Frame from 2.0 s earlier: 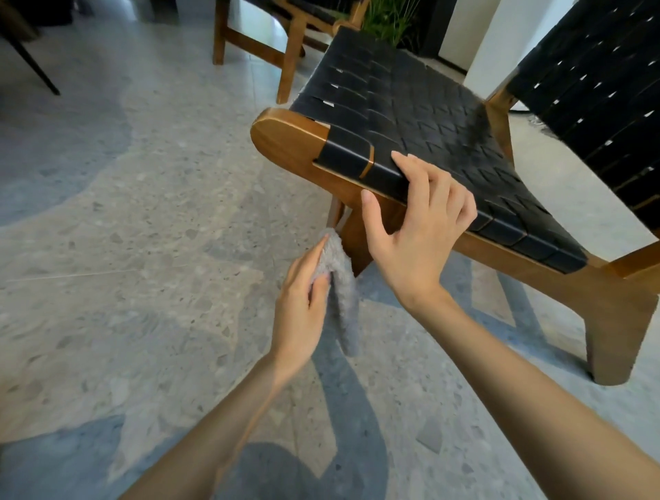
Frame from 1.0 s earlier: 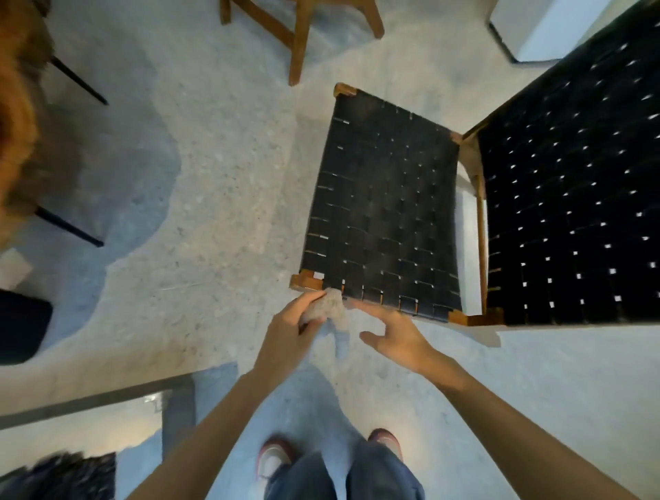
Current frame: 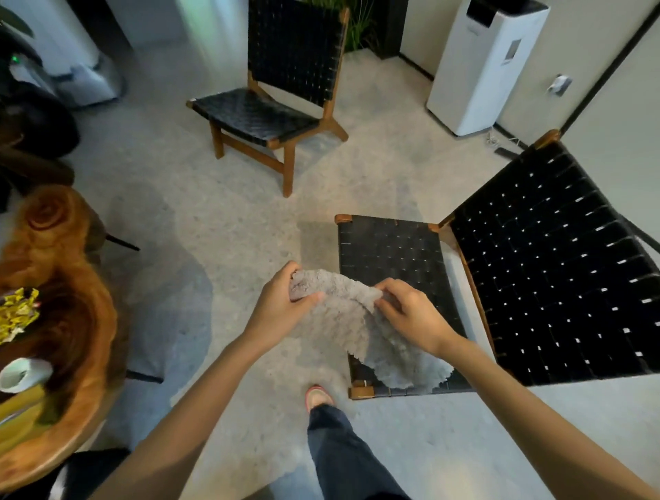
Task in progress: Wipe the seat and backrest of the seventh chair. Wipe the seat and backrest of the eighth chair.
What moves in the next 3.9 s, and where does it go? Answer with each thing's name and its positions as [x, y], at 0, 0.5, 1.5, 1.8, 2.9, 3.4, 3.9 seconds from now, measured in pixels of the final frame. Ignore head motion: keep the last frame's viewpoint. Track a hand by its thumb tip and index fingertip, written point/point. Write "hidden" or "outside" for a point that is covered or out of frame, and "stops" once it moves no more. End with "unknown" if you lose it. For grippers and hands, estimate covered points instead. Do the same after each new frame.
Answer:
gray textured cloth: [356, 325] [353, 213] [356, 230] [360, 256] [383, 307] [373, 291] [364, 287]
left hand: [322, 292]/[305, 283] [336, 203]/[331, 193] [353, 196]/[358, 192] [356, 223]/[372, 224] [391, 284]/[388, 278] [380, 264]/[382, 262] [370, 253]/[375, 249]
right hand: [376, 300]/[370, 296] [384, 235]/[384, 227] [365, 271]/[371, 266] [384, 292]/[388, 290] [389, 332]/[396, 354] [379, 320]/[382, 321] [375, 322]/[386, 320]

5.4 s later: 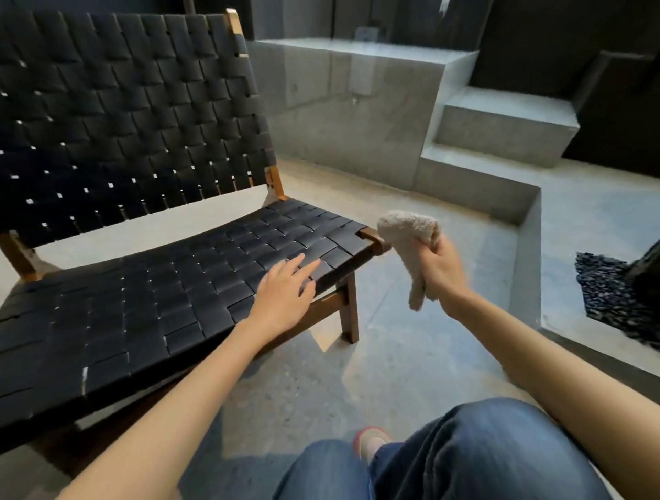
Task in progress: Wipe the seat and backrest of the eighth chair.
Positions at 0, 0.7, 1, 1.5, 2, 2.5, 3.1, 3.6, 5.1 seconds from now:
gray textured cloth: [408, 242] [363, 238] [376, 238] [370, 246] [132, 312] outside outside [119, 464] [128, 421]
left hand: [312, 279]/[316, 258] [308, 290]/[306, 263] [309, 290]/[307, 262] [298, 296]/[298, 268] [64, 370]/[59, 332] outside outside outside/[94, 463] [120, 437]/[98, 405]
right hand: [410, 232]/[408, 230] [356, 243]/[356, 232] [365, 245]/[381, 229] [369, 245]/[368, 230] [118, 358]/[107, 294] [5, 422]/outside [9, 432]/outside [129, 460]/[110, 444] [135, 432]/[121, 395]

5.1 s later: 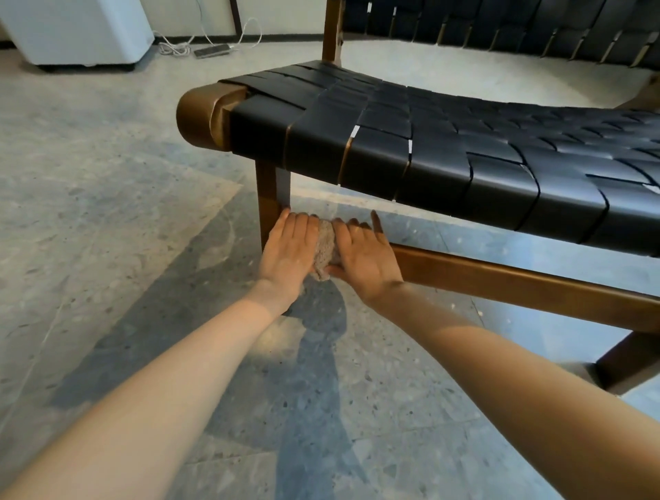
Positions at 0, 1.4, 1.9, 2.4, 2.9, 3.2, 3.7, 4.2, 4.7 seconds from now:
gray textured cloth: [325, 247] [641, 311] [659, 351] outside outside [639, 369] [419, 284] [257, 227] [263, 252]
left hand: [311, 255]/[314, 211] [635, 319]/[647, 260] [575, 304]/[602, 263] [580, 307]/[608, 264] [568, 320]/[614, 276] [583, 344]/[603, 294] [394, 274]/[387, 259] [223, 185]/[213, 178] [247, 219]/[246, 198]
right hand: [324, 262]/[334, 219] [617, 322]/[655, 280] outside outside [648, 364]/outside [623, 402]/[627, 367] [413, 331]/[433, 291] [293, 228]/[281, 195] [261, 267]/[252, 240]

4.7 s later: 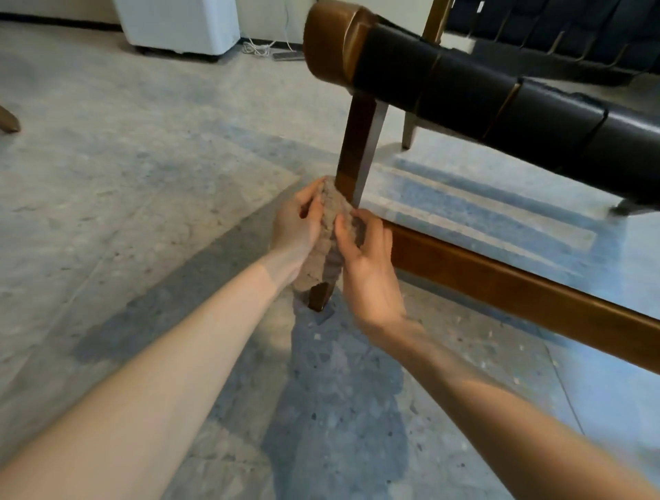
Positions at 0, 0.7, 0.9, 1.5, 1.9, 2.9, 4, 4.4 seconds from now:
gray textured cloth: [327, 235] [281, 273] [208, 276] hidden hidden hidden hidden outside
left hand: [316, 197]/[318, 175] [264, 266]/[272, 254] [191, 253]/[196, 244] unknown
right hand: [324, 250]/[321, 218] [291, 304]/[289, 279] [240, 294]/[228, 268] unknown

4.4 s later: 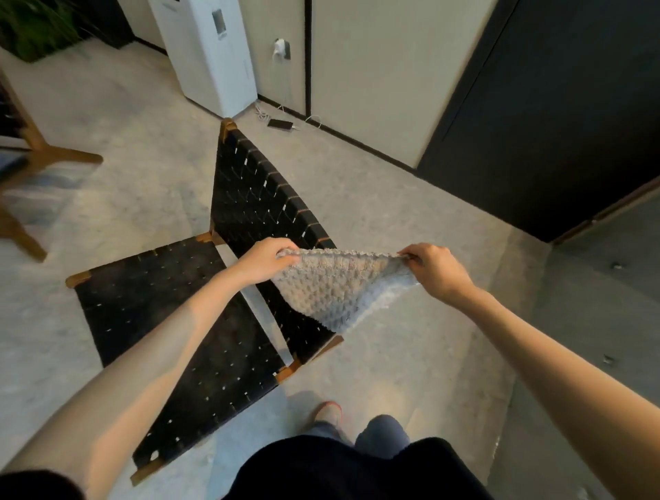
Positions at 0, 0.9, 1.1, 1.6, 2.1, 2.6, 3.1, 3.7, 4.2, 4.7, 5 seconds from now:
gray textured cloth: [340, 283] [340, 234] [349, 237] [346, 275] [338, 272] [318, 243] [263, 172] [223, 119] [222, 139] [252, 149] [285, 194]
left hand: [299, 257]/[304, 255] [289, 209]/[286, 207] [304, 228]/[305, 223] [352, 302]/[327, 282] [352, 278]/[324, 266] [327, 246]/[304, 238] [269, 170]/[250, 168] [233, 131]/[213, 129] [239, 141]/[222, 142] [259, 168]/[241, 153] [288, 215]/[282, 201]
right hand: [408, 254]/[399, 254] [368, 177]/[357, 182] [373, 188]/[363, 189] [376, 276]/[361, 267] [352, 281]/[346, 281] [331, 242]/[325, 241] [272, 166]/[271, 163] [224, 112]/[217, 98] [216, 121]/[224, 126] [256, 142]/[250, 137] [291, 194]/[284, 189]

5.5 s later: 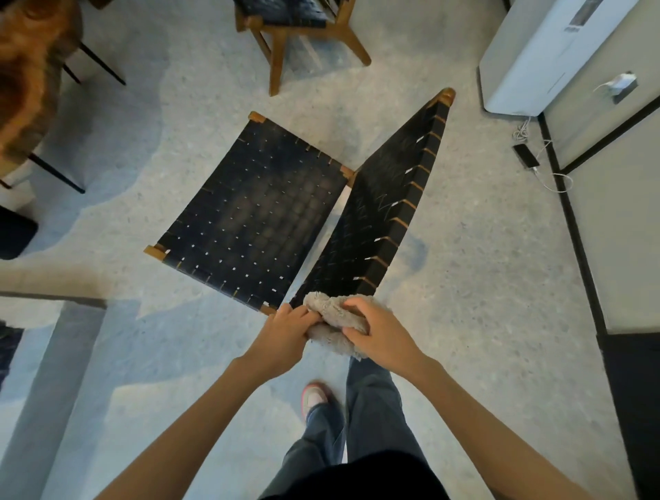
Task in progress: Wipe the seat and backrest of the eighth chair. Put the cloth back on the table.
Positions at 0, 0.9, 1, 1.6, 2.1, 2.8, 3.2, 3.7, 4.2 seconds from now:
gray textured cloth: [338, 320] [325, 342] [295, 351] [102, 423] outside outside outside outside outside
left hand: [311, 325]/[329, 307] [260, 343]/[274, 337] [236, 343]/[248, 340] [1, 433]/outside outside outside outside outside outside
right hand: [343, 327]/[341, 302] [315, 333]/[318, 310] [301, 351]/[298, 304] [146, 337]/[130, 339] outside outside/[1, 96] outside outside outside

